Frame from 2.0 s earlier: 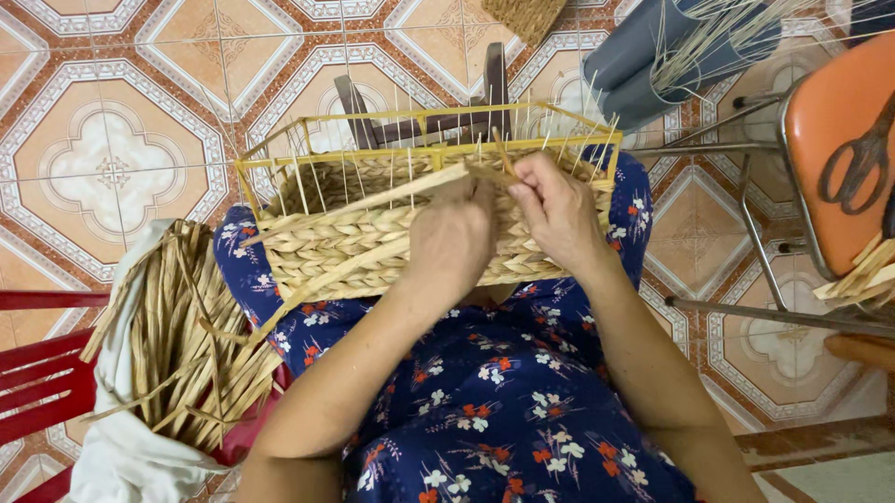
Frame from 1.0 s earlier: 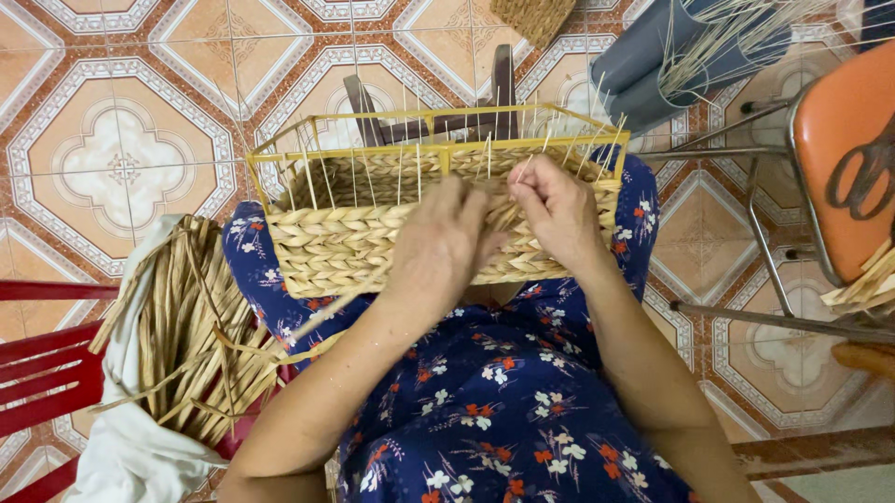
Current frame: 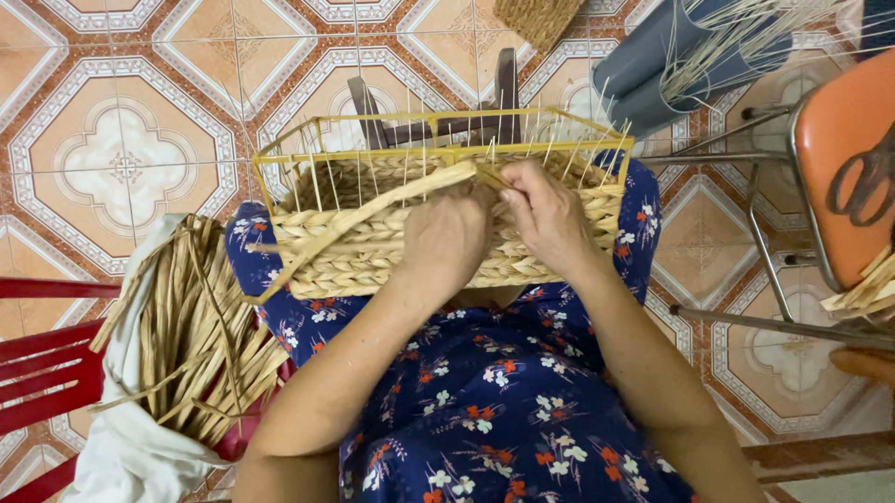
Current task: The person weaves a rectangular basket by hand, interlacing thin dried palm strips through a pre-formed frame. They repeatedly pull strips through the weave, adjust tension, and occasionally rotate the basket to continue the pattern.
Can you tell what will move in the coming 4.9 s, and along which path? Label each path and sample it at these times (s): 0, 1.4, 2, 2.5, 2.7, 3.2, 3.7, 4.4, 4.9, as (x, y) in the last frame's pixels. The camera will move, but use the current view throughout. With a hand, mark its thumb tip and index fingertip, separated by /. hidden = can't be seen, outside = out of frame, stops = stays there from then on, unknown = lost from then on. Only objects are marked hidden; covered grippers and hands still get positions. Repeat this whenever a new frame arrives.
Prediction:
long dried palm strip: (366, 210) (352, 283) (309, 285) hidden hidden hidden (268, 267) (354, 166) (573, 157)
short dried palm strip: (301, 249) hidden hidden (411, 188) (342, 228) (331, 235) (275, 169) (456, 240) (432, 276)
left hand: (488, 203)/(483, 198) (499, 237)/(474, 208) (471, 206)/(450, 195) (480, 205)/(480, 191) (453, 220)/(444, 188) (459, 240)/(461, 182) (426, 200)/(405, 191) (422, 189)/(408, 149) (447, 180)/(445, 181)
right hand: (507, 187)/(510, 173) (502, 183)/(505, 174) (484, 188)/(487, 179) (494, 184)/(490, 177) (479, 190)/(469, 184) (488, 183)/(486, 171) (459, 196)/(462, 186) (478, 195)/(473, 174) (469, 212)/(461, 200)

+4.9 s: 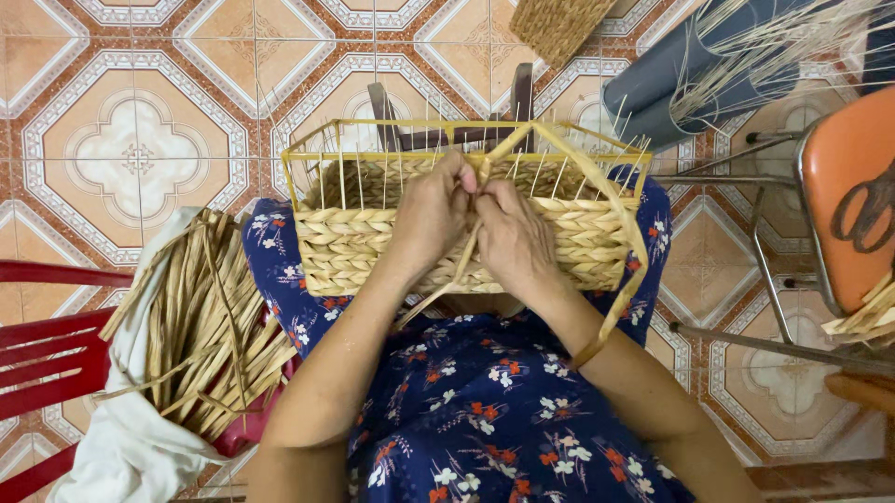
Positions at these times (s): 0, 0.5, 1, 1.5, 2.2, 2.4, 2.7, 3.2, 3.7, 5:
rectangular woven basket with yellow wire frame: (466, 212) (465, 211) (465, 212) (471, 211) (477, 205) (474, 205) (484, 200) (503, 208) (494, 205) (500, 200)
long dried palm strip: (594, 170) (583, 178) (541, 175) (492, 185) (383, 218) (381, 221) (377, 231) (331, 261) (364, 242) (332, 302)
short dried palm strip: (447, 279) (457, 297) (457, 297) (457, 297) (457, 297) (457, 297) (457, 297) (457, 297) (457, 297) (359, 219)
left hand: (468, 186)/(467, 186) (428, 189)/(415, 189) (425, 189)/(424, 184) (416, 225)/(421, 215) (289, 215)/(301, 207) (264, 219)/(290, 217) (274, 248)/(305, 207) (236, 266)/(272, 271) (512, 310)/(475, 205) (436, 222)/(428, 205)
right hand: (487, 219)/(480, 206) (508, 217)/(497, 200) (557, 213)/(546, 199) (638, 204)/(663, 176) (647, 197)/(642, 176) (652, 193)/(645, 173) (655, 188)/(648, 170) (675, 190)/(668, 173) (642, 173)/(650, 147) (485, 200)/(477, 192)

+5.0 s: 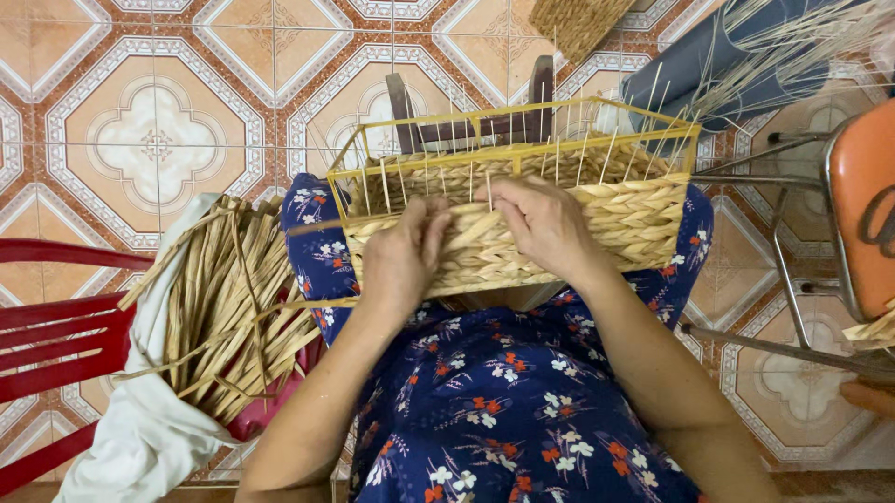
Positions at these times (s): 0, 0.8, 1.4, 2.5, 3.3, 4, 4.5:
long dried palm strip: (343, 300) (345, 198) (348, 104) (314, 233) (308, 253) (402, 266) (305, 315)
short dried palm strip: (371, 218) (291, 213) (316, 224) (316, 224) (383, 164) (383, 230) (328, 252)
left hand: (448, 222)/(440, 206) (432, 212)/(419, 192) (430, 201)/(417, 161) (384, 241)/(368, 228) (437, 222)/(420, 217) (379, 230)/(374, 230) (405, 252)/(414, 210)
right hand: (498, 201)/(490, 193) (469, 208)/(471, 193) (483, 195)/(483, 181) (467, 194)/(473, 186) (451, 200)/(452, 191) (444, 210)/(444, 204) (456, 196)/(453, 186)

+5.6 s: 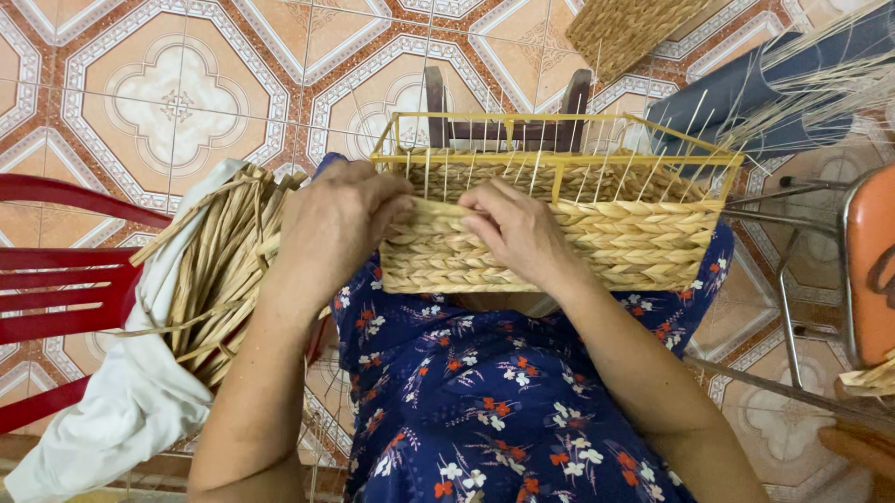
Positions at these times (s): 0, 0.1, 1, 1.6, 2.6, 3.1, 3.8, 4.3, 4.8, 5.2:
long dried palm strip: (427, 210) (426, 190) (339, 209) (400, 226) (409, 232) (414, 236) (369, 273) stops
short dried palm strip: hidden hidden hidden (416, 240) (440, 166) (412, 207) (403, 206) stops
dried palm strip with brown end: hidden hidden hidden hidden hidden hidden (249, 229) (418, 218) (377, 259) outside
left hand: (409, 203)/(402, 193) (401, 198)/(388, 186) (444, 205)/(432, 177) (384, 228)/(381, 228) (452, 200)/(442, 193) (417, 218)/(396, 197) (267, 233)/(245, 234) (419, 320)/(417, 310) (338, 203)/(362, 186) outside/(16, 182)
right hand: (467, 217)/(470, 206) (470, 206)/(474, 198) (479, 197)/(464, 191) (470, 193)/(478, 187) (463, 202)/(461, 186) (451, 205)/(447, 193) (520, 208)/(510, 197) (427, 277)/(410, 264) (410, 341)/(418, 337) (467, 237)/(459, 232)

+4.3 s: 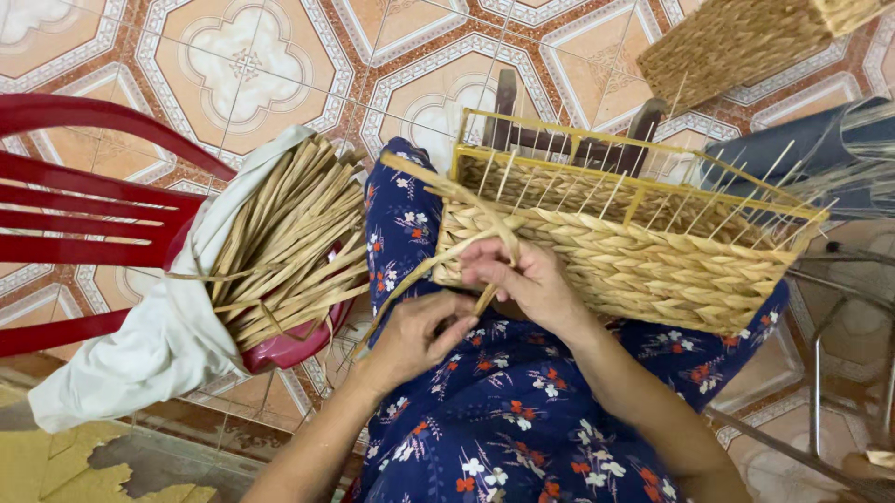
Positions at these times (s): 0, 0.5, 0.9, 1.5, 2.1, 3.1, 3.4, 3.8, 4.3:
long dried palm strip: (427, 264) (427, 264) (427, 264) (394, 220) (395, 222) (461, 214) (362, 236) (370, 199) (380, 151)
dried palm strip with brown end: (482, 212) (432, 245) (77, 108) (496, 209) (501, 212) (469, 201) (439, 214) (406, 229) (362, 248)
left hand: (463, 313)/(463, 302) (413, 183)/(435, 171) (126, 119)/(145, 104) (506, 213)/(510, 199) (509, 216)/(505, 203) (460, 211)/(465, 188) (471, 213)/(468, 206) (463, 203)/(463, 192) (496, 203)/(497, 193)
right hand: (480, 271)/(464, 256) (445, 331)/(452, 329) (527, 241)/(519, 234) (540, 216)/(540, 211) (523, 242)/(530, 236) (492, 215)/(495, 196) (501, 200)/(504, 198) (500, 207)/(504, 197) (514, 199)/(516, 195)

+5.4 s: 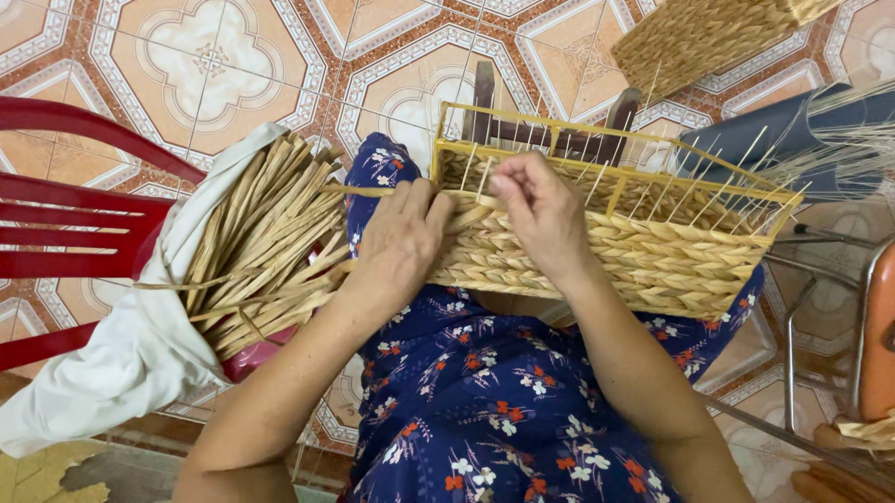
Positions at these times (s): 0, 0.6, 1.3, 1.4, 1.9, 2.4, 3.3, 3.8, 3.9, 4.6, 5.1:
long dried palm strip: (371, 191) (360, 203) (348, 216) (348, 228) (417, 226) (410, 202) (456, 86) (472, 149) (487, 146) (380, 200) (355, 175)
dried palm strip with brown end: (336, 272) (366, 188) (396, 105) (384, 144) (415, 199) (209, 269) (410, 221) (399, 228) (399, 228) (399, 228) (409, 219)
left hand: (446, 233)/(447, 204) (438, 204)/(426, 185) (455, 198)/(454, 188) (457, 214)/(457, 198) (423, 208)/(410, 188) (395, 203)/(390, 187) (417, 188)/(428, 167) (400, 174)/(412, 170) (390, 182)/(399, 175) (334, 171)/(355, 180) (428, 233)/(414, 185)
right hand: (491, 185)/(494, 179) (454, 206)/(461, 193) (477, 189)/(481, 179) (470, 188)/(472, 181) (461, 185)/(462, 178) (431, 218)/(431, 192) (454, 207)/(442, 178) (468, 205)/(469, 176) (489, 207)/(491, 184) (539, 210)/(538, 190) (453, 197)/(452, 186)

